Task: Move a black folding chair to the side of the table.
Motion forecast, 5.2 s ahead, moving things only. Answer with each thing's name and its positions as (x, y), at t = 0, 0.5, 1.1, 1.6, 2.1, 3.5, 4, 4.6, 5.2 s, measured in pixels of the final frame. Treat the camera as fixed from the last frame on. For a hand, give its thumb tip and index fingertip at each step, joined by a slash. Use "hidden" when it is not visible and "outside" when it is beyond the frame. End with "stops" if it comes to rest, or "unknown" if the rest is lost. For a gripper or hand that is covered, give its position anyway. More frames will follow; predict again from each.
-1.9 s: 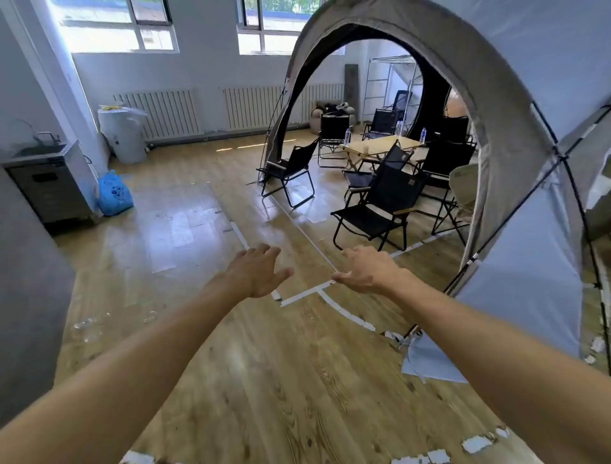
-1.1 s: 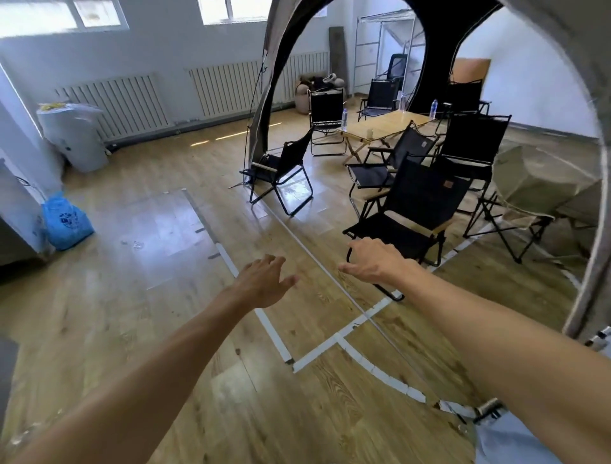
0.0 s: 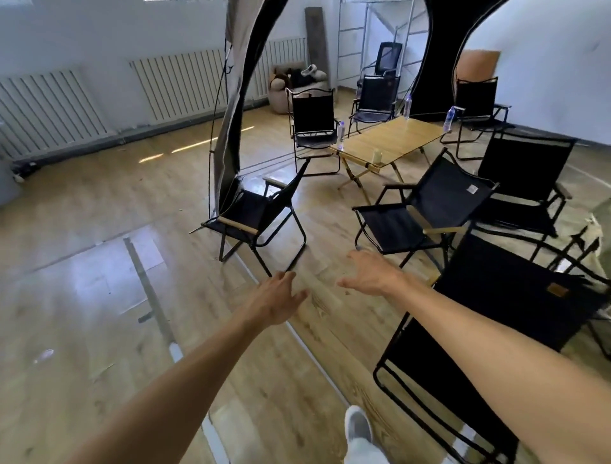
black folding chair with wooden armrests: (260, 212) (260, 212) (260, 212) (263, 216) (263, 215) (282, 202) (309, 185) (325, 177) (316, 167)
left hand: (308, 288)/(293, 271) (307, 185)/(295, 185) (285, 163)/(278, 168) (291, 186)/(285, 190) (291, 193)/(284, 191) (265, 196)/(265, 195) (281, 173)/(279, 175) (292, 162)/(289, 162) (292, 149)/(288, 153)
right hand: (336, 281)/(348, 253) (323, 181)/(329, 170) (289, 163)/(291, 159) (294, 185)/(290, 185) (301, 186)/(291, 185) (317, 175)/(319, 177) (341, 169)/(345, 171) (339, 172)/(345, 176) (310, 161)/(316, 168)

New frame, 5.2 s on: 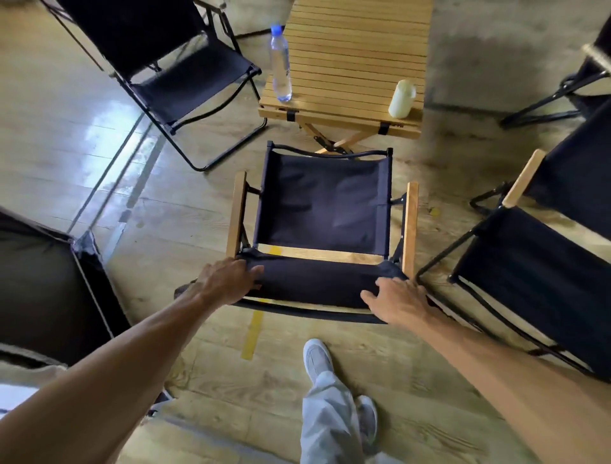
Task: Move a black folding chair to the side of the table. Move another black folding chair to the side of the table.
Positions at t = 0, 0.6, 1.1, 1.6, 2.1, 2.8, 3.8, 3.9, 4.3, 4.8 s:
black folding chair with wooden armrests: (323, 234) (322, 225) (322, 220) (325, 212) (328, 211) (320, 204) (310, 204) stops
left hand: (260, 265)/(249, 272) (282, 298)/(279, 289) (284, 278)/(270, 266) (289, 267)/(274, 259) (285, 258)/(272, 248) (274, 254)/(262, 248) (400, 297)/(402, 266) (459, 304)/(461, 269) outside outside
right hand: (364, 290)/(379, 285) (349, 306)/(357, 299) (344, 282)/(356, 276) (340, 273)/(354, 268) (342, 267)/(349, 262) (331, 259)/(340, 254) (424, 288)/(445, 259) (488, 303)/(513, 274) outside outside

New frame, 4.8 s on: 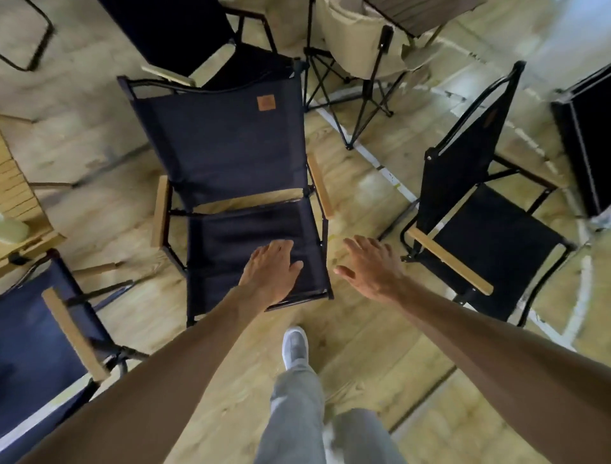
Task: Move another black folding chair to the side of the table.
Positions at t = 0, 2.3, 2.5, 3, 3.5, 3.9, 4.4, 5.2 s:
black folding chair with wooden armrests: (246, 201) (246, 201) (246, 201) (246, 201) (259, 200) (253, 200) (240, 171) (204, 167)
left hand: (301, 259)/(289, 238) (469, 66)/(469, 43) (459, 66)/(458, 48) (314, 62)/(309, 56) (216, 81)/(199, 97) (224, 77)/(204, 88) (257, 53)/(240, 51) outside
right hand: (335, 265)/(347, 238) (458, 90)/(449, 97) (459, 88)/(452, 86) (319, 42)/(321, 50) (285, 81)/(289, 78) (292, 87)/(294, 88) (313, 77)/(316, 90) outside

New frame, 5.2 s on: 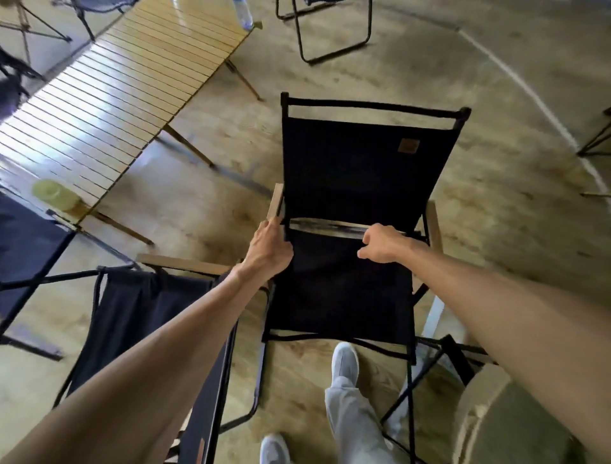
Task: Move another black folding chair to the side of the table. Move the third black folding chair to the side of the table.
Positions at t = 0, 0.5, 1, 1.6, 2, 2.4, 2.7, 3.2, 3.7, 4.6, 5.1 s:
black folding chair with wooden armrests: (162, 335) (162, 335) (162, 335) (162, 335) (162, 335) (162, 335) (162, 335) (162, 335) (162, 335) (177, 355) (195, 326)
black folding chair with wooden armrests: (351, 225) (346, 233) (347, 237) (353, 167) (346, 124) (348, 117) (343, 118) (334, 111) stops
left hand: (284, 243)/(281, 219) (282, 232)/(280, 209) (274, 230)/(265, 220) (275, 144)/(270, 138) (273, 90)/(272, 89) (281, 73)/(281, 68) (281, 78)/(283, 68) (264, 89)/(259, 81) (175, 198)/(156, 198) outside (208, 453)/outside
right hand: (360, 253)/(367, 245) (418, 254)/(438, 236) (424, 247)/(435, 253) (434, 168)/(444, 177) (414, 117)/(423, 127) (405, 107)/(415, 113) (390, 112)/(409, 110) (301, 85)/(307, 70) (193, 176)/(204, 173) (229, 286)/(234, 270) (258, 251)/(266, 244)

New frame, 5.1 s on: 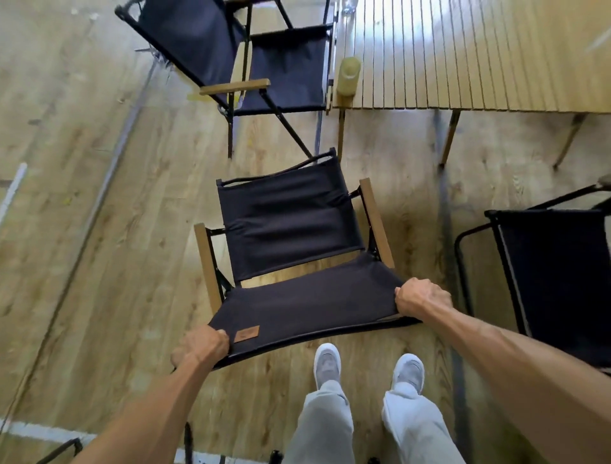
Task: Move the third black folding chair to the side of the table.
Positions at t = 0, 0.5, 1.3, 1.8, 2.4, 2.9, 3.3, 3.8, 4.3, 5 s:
black folding chair with wooden armrests: (301, 258) (391, 249) (404, 195) (405, 196) (409, 183) (410, 174) (413, 177) (414, 167) stops
left hand: (219, 336)/(208, 350) (318, 285)/(311, 290) (352, 193)/(345, 198) (350, 204)/(346, 211) (364, 181)/(357, 186) (365, 170)/(363, 173) (367, 173)/(361, 177) (482, 150)/(460, 150) outside outside
right hand: (405, 294)/(416, 297) (523, 321)/(537, 336) (537, 223)/(547, 230) (550, 219)/(554, 227) (551, 195)/(556, 202) (551, 184)/(557, 187) (558, 189)/(561, 197) (601, 172)/(610, 175) outside outside

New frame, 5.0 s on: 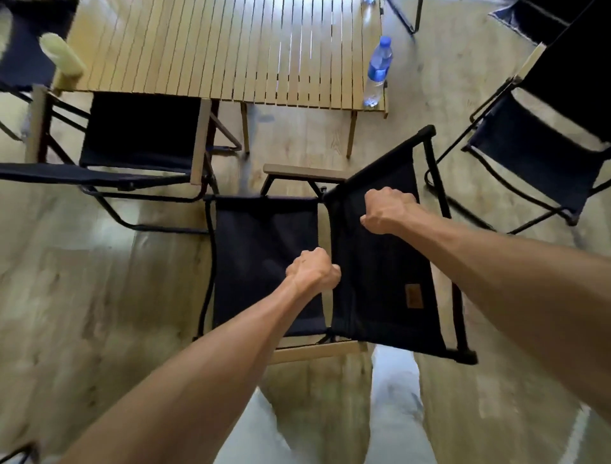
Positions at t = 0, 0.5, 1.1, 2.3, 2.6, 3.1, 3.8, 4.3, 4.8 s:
black folding chair with wooden armrests: (329, 263) (322, 257) (306, 264) (346, 219) (331, 214) (313, 202) (304, 207) (305, 207) (309, 210)
left hand: (335, 265)/(322, 269) (392, 273)/(379, 282) (393, 317)/(379, 335) (345, 270)/(325, 273) (306, 248)/(290, 251) (254, 213)/(242, 213) (219, 206)/(211, 208) (216, 200)/(210, 202) (220, 200)/(215, 200)
right hand: (369, 215)/(373, 211) (393, 187)/(383, 174) (388, 170)/(385, 162) (488, 193)/(492, 191) (465, 199)/(465, 198) (418, 204)/(420, 208) (391, 224)/(391, 231) (395, 222)/(397, 231) (402, 231)/(401, 244)

